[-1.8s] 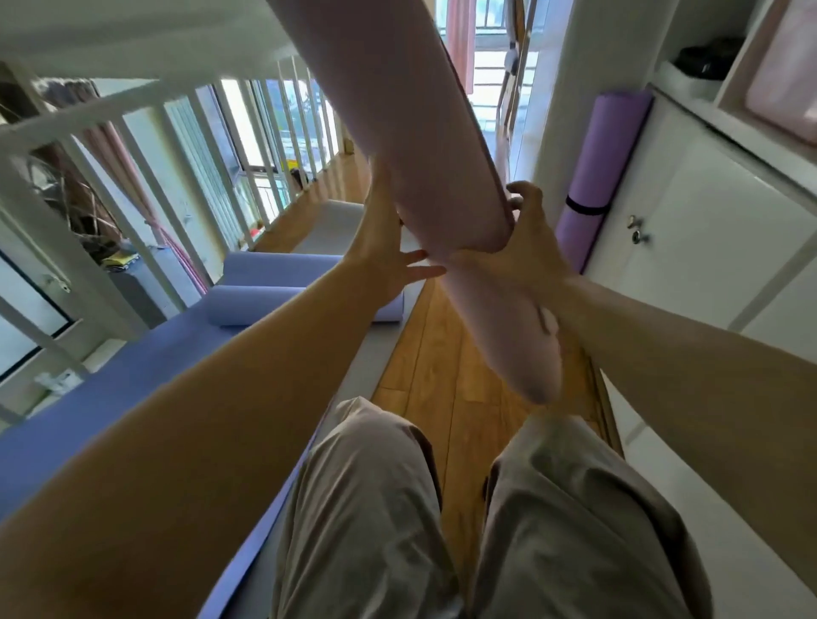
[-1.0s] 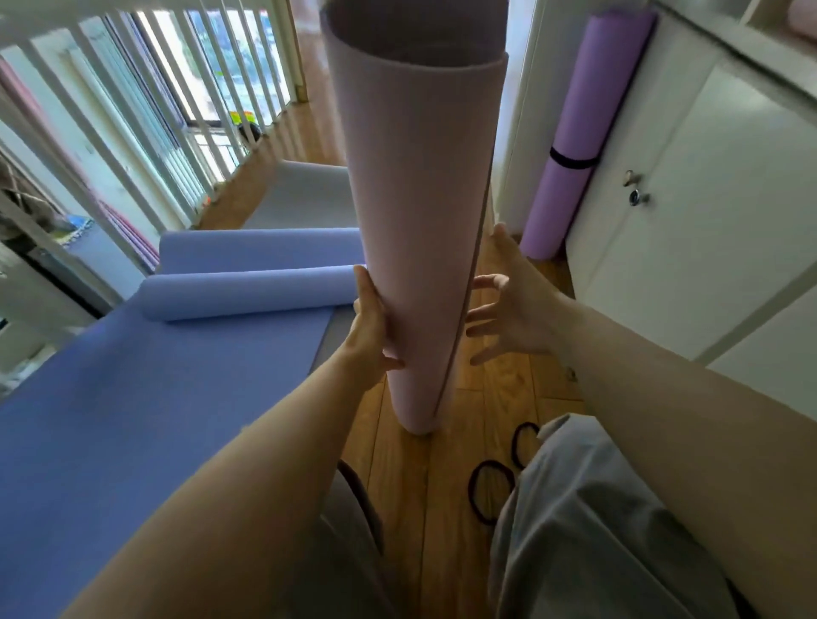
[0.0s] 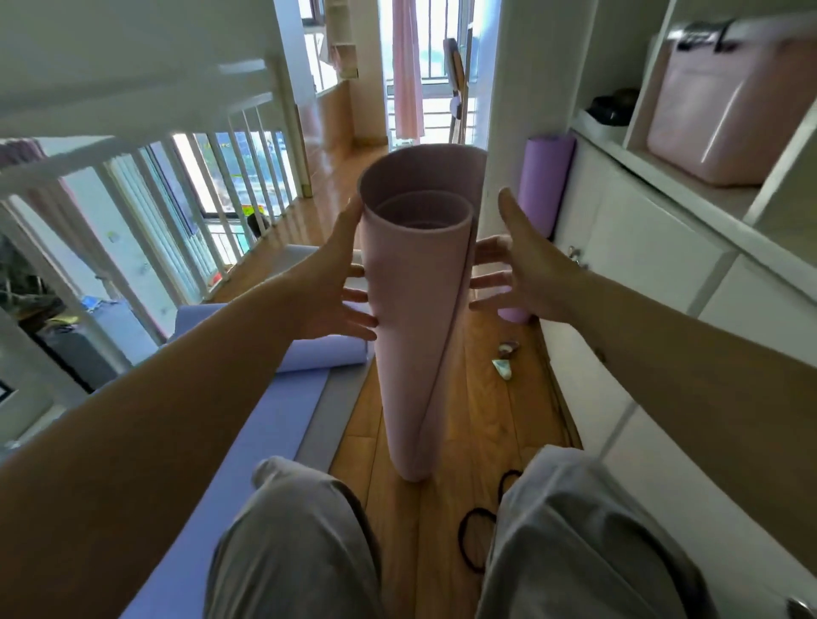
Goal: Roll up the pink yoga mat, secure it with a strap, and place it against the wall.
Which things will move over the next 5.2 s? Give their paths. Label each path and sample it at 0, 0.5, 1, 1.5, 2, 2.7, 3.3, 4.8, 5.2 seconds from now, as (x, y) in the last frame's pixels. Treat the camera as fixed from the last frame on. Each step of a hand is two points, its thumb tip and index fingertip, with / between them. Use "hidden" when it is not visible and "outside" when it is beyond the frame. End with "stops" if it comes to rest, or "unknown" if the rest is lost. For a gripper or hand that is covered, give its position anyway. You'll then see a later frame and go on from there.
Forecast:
pink yoga mat: (417, 319) (415, 330) (418, 310) (410, 324) (406, 328) (412, 328) (403, 305) (445, 292) (421, 296)
left hand: (366, 191)/(387, 271) (366, 226)/(385, 236) (408, 228)/(407, 237) (403, 273)/(403, 275) (404, 271)/(405, 282) (407, 255)/(413, 267) (398, 225)/(406, 234) (443, 342)/(440, 301) (429, 330)/(430, 309)
right hand: (492, 194)/(460, 251) (446, 162)/(436, 219) (431, 213)/(431, 228) (418, 264)/(425, 277) (415, 279)/(422, 297) (423, 290)/(428, 279) (396, 259)/(411, 271) (448, 304)/(460, 284) (437, 318)/(445, 301)

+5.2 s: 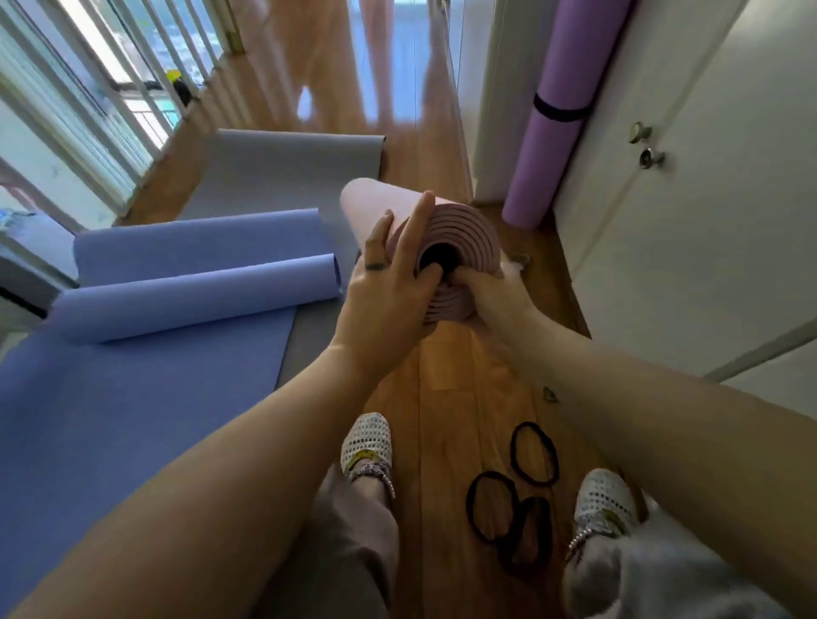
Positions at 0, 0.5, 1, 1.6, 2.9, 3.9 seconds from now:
pink yoga mat: (415, 243) (439, 288) (444, 301) (505, 326) outside outside
black elastic strap: (526, 536) (526, 536) (525, 527) (555, 411) hidden hidden
left hand: (430, 296)/(431, 261) (436, 356)/(486, 351) (463, 386)/(511, 386) (464, 379)/(489, 337) outside unknown
right hand: (443, 275)/(453, 240) (517, 462)/(505, 454) (534, 488)/(538, 492) (561, 423)/(578, 410) (572, 526)/(564, 575) unknown

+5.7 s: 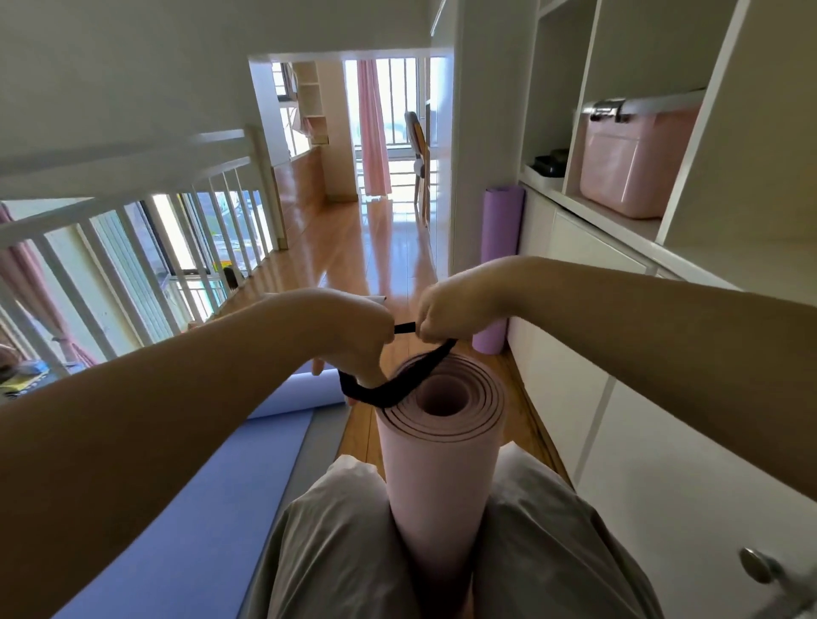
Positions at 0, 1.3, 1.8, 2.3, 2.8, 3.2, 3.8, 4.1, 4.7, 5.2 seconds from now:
pink yoga mat: (440, 482) (440, 482) (440, 482) (440, 482) (440, 482) (440, 482) (396, 336) (388, 340) (394, 348) (399, 334)
black elastic strap: (398, 376) (444, 511) (416, 413) (401, 367) (409, 397) (407, 400) (397, 389) (392, 393) (400, 394) (399, 380)
left hand: (385, 381)/(381, 349) (401, 504)/(393, 455) (382, 391)/(377, 363) (381, 353)/(371, 326) (393, 378)/(380, 361) (390, 388)/(385, 377) (371, 295)/(381, 291) (386, 284)/(387, 269) (397, 279)/(398, 266) (424, 282)/(410, 262)
right hand: (418, 334)/(426, 340) (496, 468)/(474, 431) (453, 375)/(458, 359) (419, 347)/(422, 320) (429, 376)/(425, 364) (428, 299)/(424, 303) (413, 275)/(418, 271) (402, 290)/(401, 270) (424, 287)/(425, 285) (419, 287)/(427, 286)

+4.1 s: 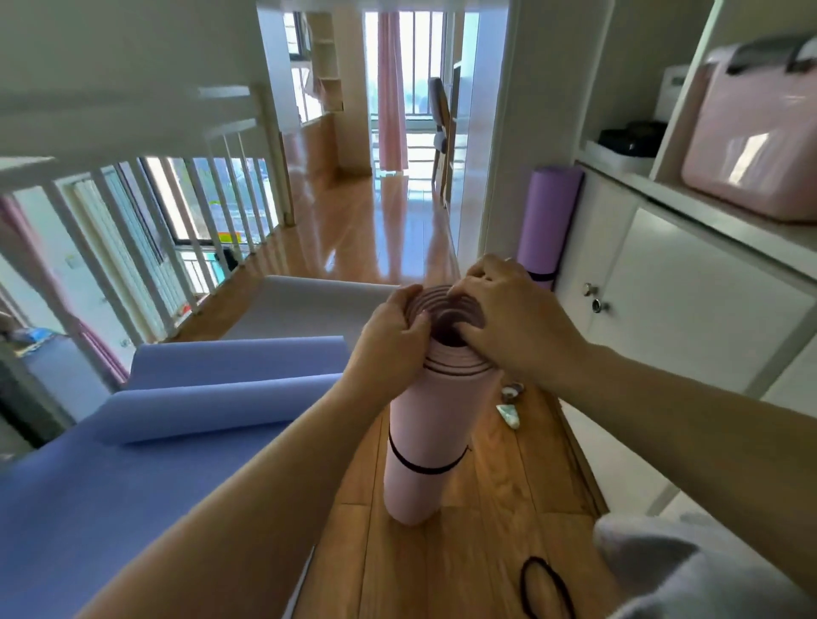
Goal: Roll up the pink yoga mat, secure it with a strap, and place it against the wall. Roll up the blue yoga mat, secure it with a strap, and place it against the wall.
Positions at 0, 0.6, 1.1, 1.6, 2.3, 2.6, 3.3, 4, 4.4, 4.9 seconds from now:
pink yoga mat: (434, 411) (443, 417) (445, 393) (433, 364) (499, 234) (505, 242) (501, 243) stops
black elastic strap: (426, 466) (437, 462) (435, 450) (427, 423) (488, 282) (497, 281) (497, 265) stops
left hand: (426, 305)/(427, 280) (441, 297)/(440, 274) (482, 303)/(457, 269) (413, 267)/(408, 250) (495, 175)/(486, 158) (502, 189)/(495, 177) (503, 204)/(489, 202) (498, 238)/(482, 218) (495, 240)/(476, 222) (490, 273)/(484, 264)
right hand: (449, 316)/(448, 284) (480, 310)/(480, 305) (471, 309)/(486, 310) (461, 344)/(445, 276) (517, 224)/(507, 181) (521, 226)/(513, 195) (515, 197)/(509, 166) (511, 212)/(497, 184) (512, 221)/(498, 196) (509, 266)/(507, 265)

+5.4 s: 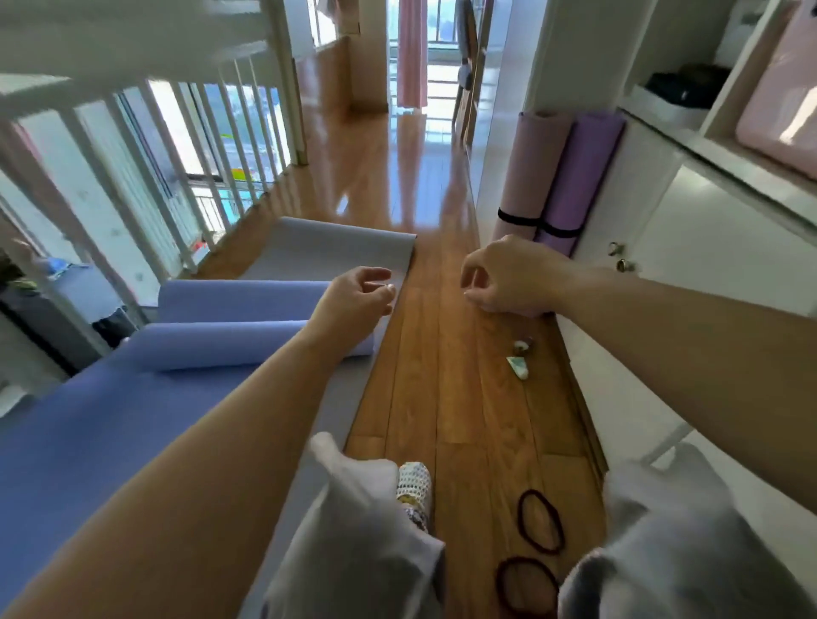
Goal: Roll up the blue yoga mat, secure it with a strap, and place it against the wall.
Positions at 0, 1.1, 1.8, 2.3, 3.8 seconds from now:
blue yoga mat: (128, 421) (128, 421) (254, 382) (230, 310) (381, 139)
left hand: (393, 285)/(390, 273) (310, 410)/(305, 399) (294, 429)/(291, 407) (246, 346)/(248, 342) unknown
right hand: (460, 291)/(461, 286) (360, 365)/(362, 353) (349, 356)/(342, 352) (353, 270)/(341, 268) outside

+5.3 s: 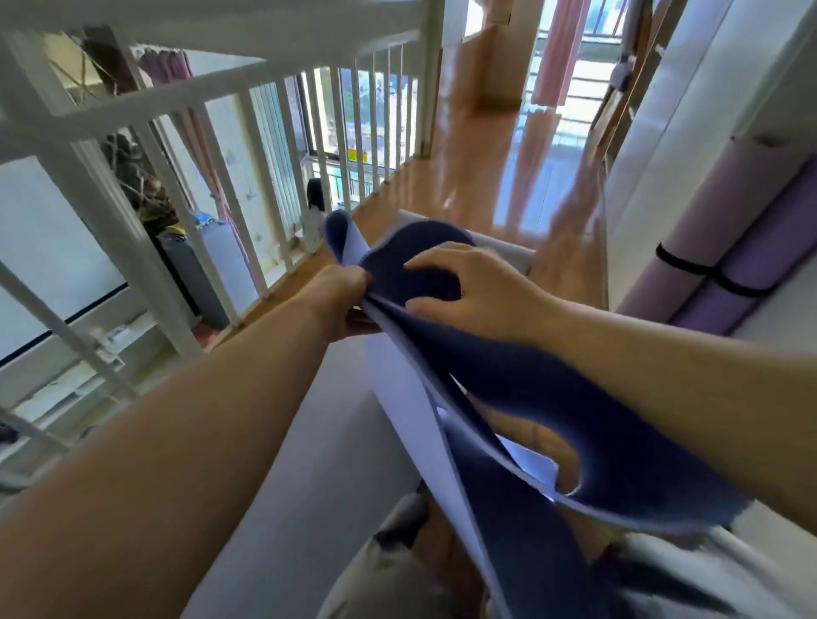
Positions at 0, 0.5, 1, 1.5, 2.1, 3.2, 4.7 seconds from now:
blue yoga mat: (472, 402) (509, 433) (513, 465) (519, 430) (523, 296) (503, 404) (617, 609)
left hand: (376, 283)/(383, 284) (396, 276)/(391, 275) (444, 283)/(439, 307) (458, 369)/(441, 299) (426, 307)/(438, 298) (439, 279)/(393, 248) (548, 519)/(550, 457)
right hand: (404, 298)/(398, 262) (560, 531)/(544, 368) (559, 413)/(547, 403) (581, 250)/(560, 255) (465, 194)/(453, 197) (529, 377)/(529, 366) (606, 579)/(563, 466)

